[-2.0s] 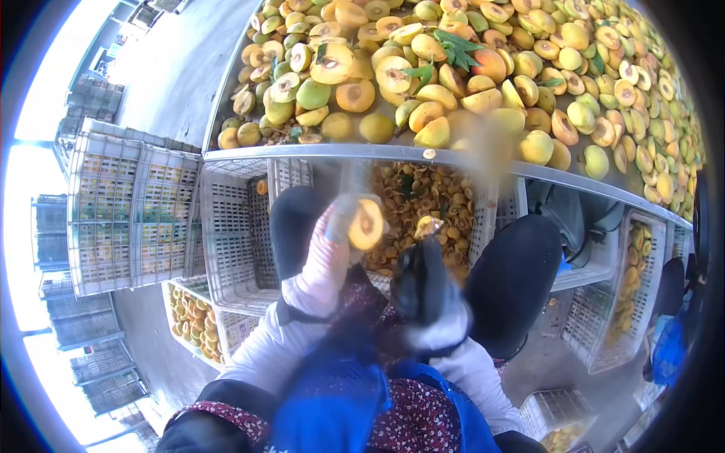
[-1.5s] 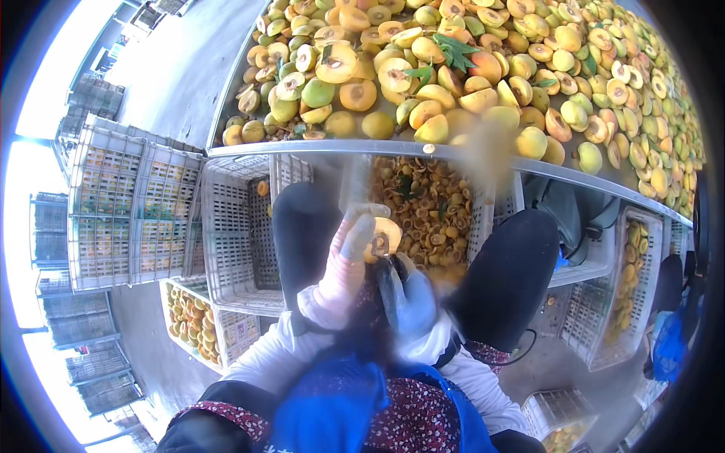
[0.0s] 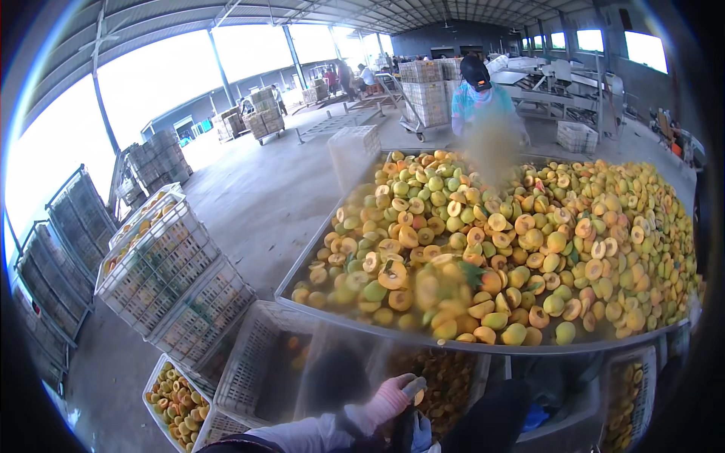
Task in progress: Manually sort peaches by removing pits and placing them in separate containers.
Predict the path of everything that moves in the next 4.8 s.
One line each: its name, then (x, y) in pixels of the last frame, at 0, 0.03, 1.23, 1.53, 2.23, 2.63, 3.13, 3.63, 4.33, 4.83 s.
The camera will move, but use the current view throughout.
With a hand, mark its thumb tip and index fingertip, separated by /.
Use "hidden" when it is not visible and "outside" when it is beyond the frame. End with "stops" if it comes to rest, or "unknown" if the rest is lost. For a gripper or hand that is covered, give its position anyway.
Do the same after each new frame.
metal pitting tool: hidden hidden hidden (414, 405) (421, 396) (440, 382) (427, 375) (407, 404) (411, 403) (401, 406)
yellow peach half: (417, 396) (420, 396) (420, 409) (416, 406) hidden hidden (291, 353) stops
large yellow peach half: (393, 275) (393, 275) (393, 275) (393, 275) (393, 275) (424, 332) (403, 383) (409, 392) (415, 396) (408, 399)
left hand: (417, 399)/(423, 386) (419, 397)/(425, 385) (428, 387)/(434, 397) (417, 379)/(429, 392) (392, 307)/(380, 285) (421, 343)/(432, 308) (408, 372)/(413, 372) (406, 381)/(408, 381) (411, 384)/(416, 385) (403, 384)/(408, 388)
right hand: (410, 407)/(409, 401) (411, 407)/(410, 401) (413, 418)/(398, 431) (420, 412)/(408, 424) (430, 405)/(413, 416) (442, 382)/(425, 396) (414, 392)/(413, 388) (406, 411)/(417, 409) (418, 409)/(413, 424) (411, 414)/(398, 427)

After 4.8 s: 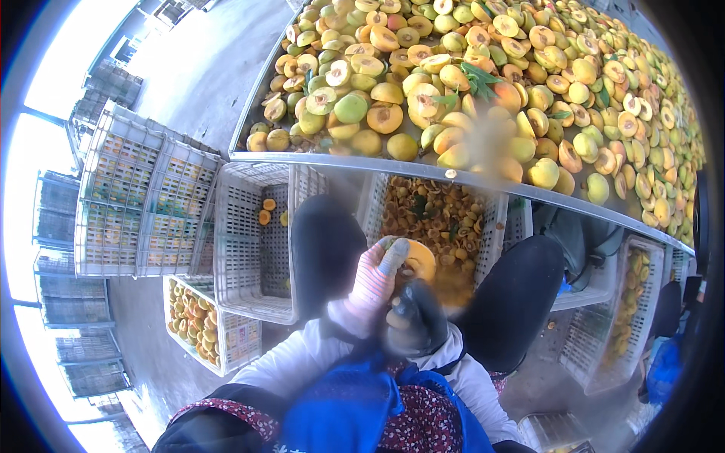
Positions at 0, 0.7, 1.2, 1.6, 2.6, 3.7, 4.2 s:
metal pitting tool: (406, 275) (417, 278) (419, 266) (436, 253) (410, 264) (413, 275) hidden
large yellow peach half: (413, 263) (424, 263) (258, 201) hidden hidden hidden hidden
green peach half: (351, 108) (351, 108) (351, 108) (363, 103) (411, 250) (417, 259) (428, 265)
left hand: (403, 243)/(411, 246) (423, 248)/(432, 254) (273, 204)/(261, 193) (369, 121)/(345, 93) (396, 237)/(410, 233) (426, 246)/(428, 252) (438, 255)/(445, 259)
right hand: (419, 284)/(404, 310) (429, 285)/(412, 310) (430, 274)/(419, 295) (437, 259)/(418, 276) (412, 283)/(425, 274) (402, 305)/(400, 308) (432, 286)/(424, 312)

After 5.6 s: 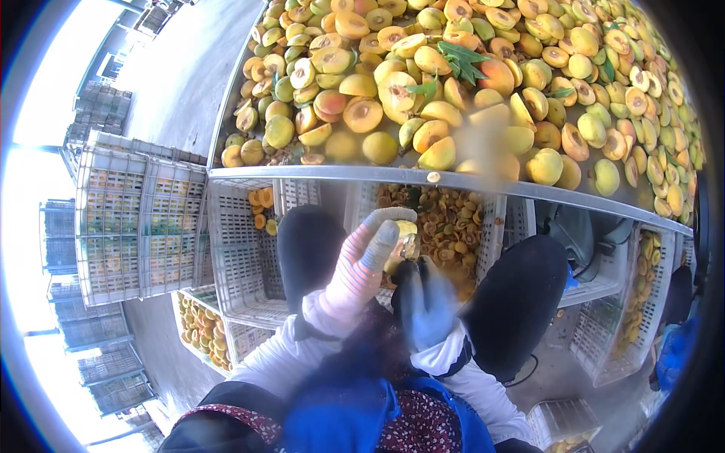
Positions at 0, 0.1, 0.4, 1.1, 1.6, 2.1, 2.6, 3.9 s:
metal pitting tool: (406, 251) (405, 258) (430, 252) (397, 292) (402, 292) hidden hidden (392, 284)
yellow-green peach half: (400, 241) (399, 251) (402, 264) (390, 286) (398, 287) (409, 284) (303, 253) hidden
left hand: (395, 225)/(414, 220) (390, 230)/(409, 225) (397, 252)/(406, 243) (380, 256)/(399, 254) (396, 265)/(409, 265) (426, 274)/(431, 265) (306, 227)/(310, 223) (377, 254)/(392, 252)
right hand: (404, 280)/(415, 261) (400, 286)/(409, 269) (411, 273)/(423, 267) (394, 309)/(414, 300) (398, 312)/(410, 295) (426, 301)/(403, 330) (438, 289)/(413, 318) (394, 299)/(412, 287)

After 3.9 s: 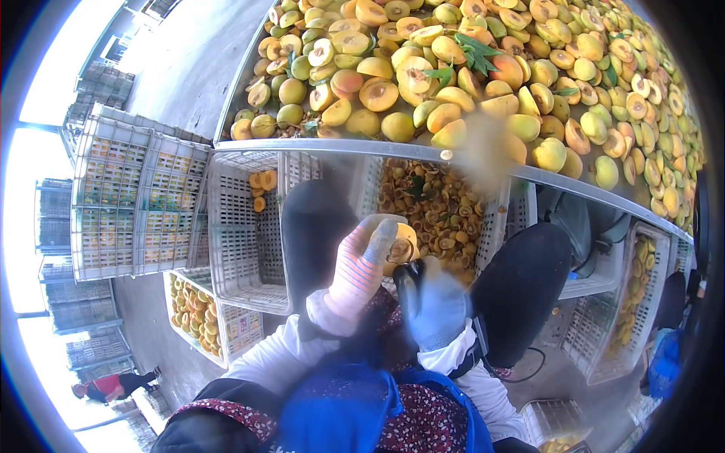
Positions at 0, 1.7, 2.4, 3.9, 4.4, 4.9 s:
metal pitting tool: (401, 258) (424, 250) (439, 236) (408, 242) (412, 248) (406, 259)
orange-yellow peach half: (399, 245) (248, 180) hidden hidden hidden hidden
pale yellow peach half: hidden hidden (300, 116) (401, 227) (408, 235) (398, 241)
left hand: (390, 224)/(403, 224) (260, 176)/(248, 173) (318, 124)/(304, 113) (399, 220)/(407, 210) (406, 226)/(414, 217) (416, 233)/(416, 232)
right hand: (403, 272)/(421, 262) (436, 258)/(417, 277) (440, 242)/(423, 261) (400, 270)/(402, 254) (406, 275)/(405, 260) (410, 276)/(394, 286)

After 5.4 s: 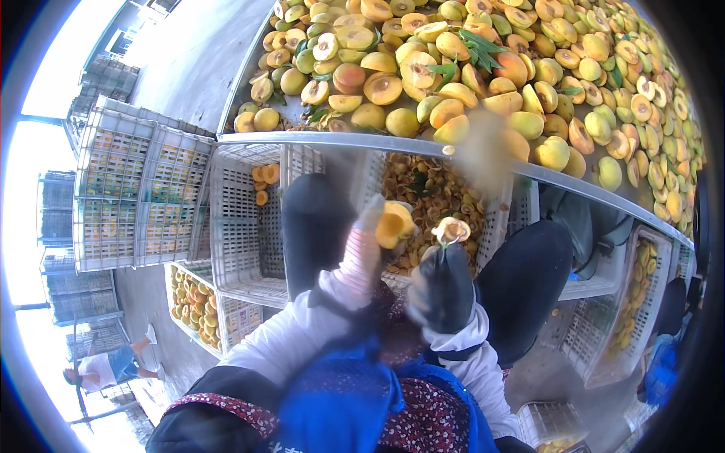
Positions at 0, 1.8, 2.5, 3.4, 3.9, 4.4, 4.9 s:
metal pitting tool: (444, 240) (443, 212) (407, 245) (410, 252) (412, 256) (416, 245) (434, 229)
red-blushed peach half: (349, 78) (385, 162) (407, 230) (422, 244) (418, 245) (272, 166) hidden
left hand: (378, 201)/(404, 211) (397, 203)/(384, 139) (396, 215)/(406, 209) (417, 231)/(421, 225) (410, 222)/(425, 229) (280, 165)/(273, 160) (379, 119)/(359, 104)
right hand: (455, 249)/(427, 271) (424, 245)/(422, 248) (405, 274)/(417, 257) (408, 286)/(413, 269) (428, 265)/(411, 290) (420, 255)/(400, 279) (437, 238)/(416, 258)

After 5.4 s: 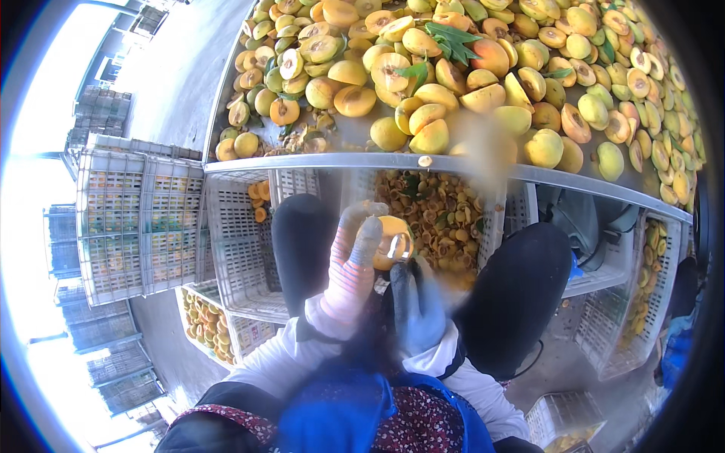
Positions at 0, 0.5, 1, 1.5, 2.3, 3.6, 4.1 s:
metal pitting tool: (398, 249) (400, 267) hidden hidden (414, 263) (430, 241) (427, 245)
golden peach half: (390, 242) (392, 256) (391, 257) (399, 265) (224, 231) hidden hidden
orange peach half: (355, 101) (355, 101) (355, 101) (355, 101) (355, 101) (361, 98) (389, 237)
left hand: (375, 222)/(381, 209) (397, 242)/(404, 240) (405, 248)/(404, 249) (403, 247)/(410, 243) (227, 223)/(218, 214) (380, 106)/(362, 89) (389, 216)/(398, 218)
right hand: (395, 283)/(403, 258) (394, 299)/(401, 279) (395, 302)/(402, 285) (388, 299)/(400, 283) (418, 268)/(402, 296) (429, 255)/(413, 262) (408, 270)/(413, 262)

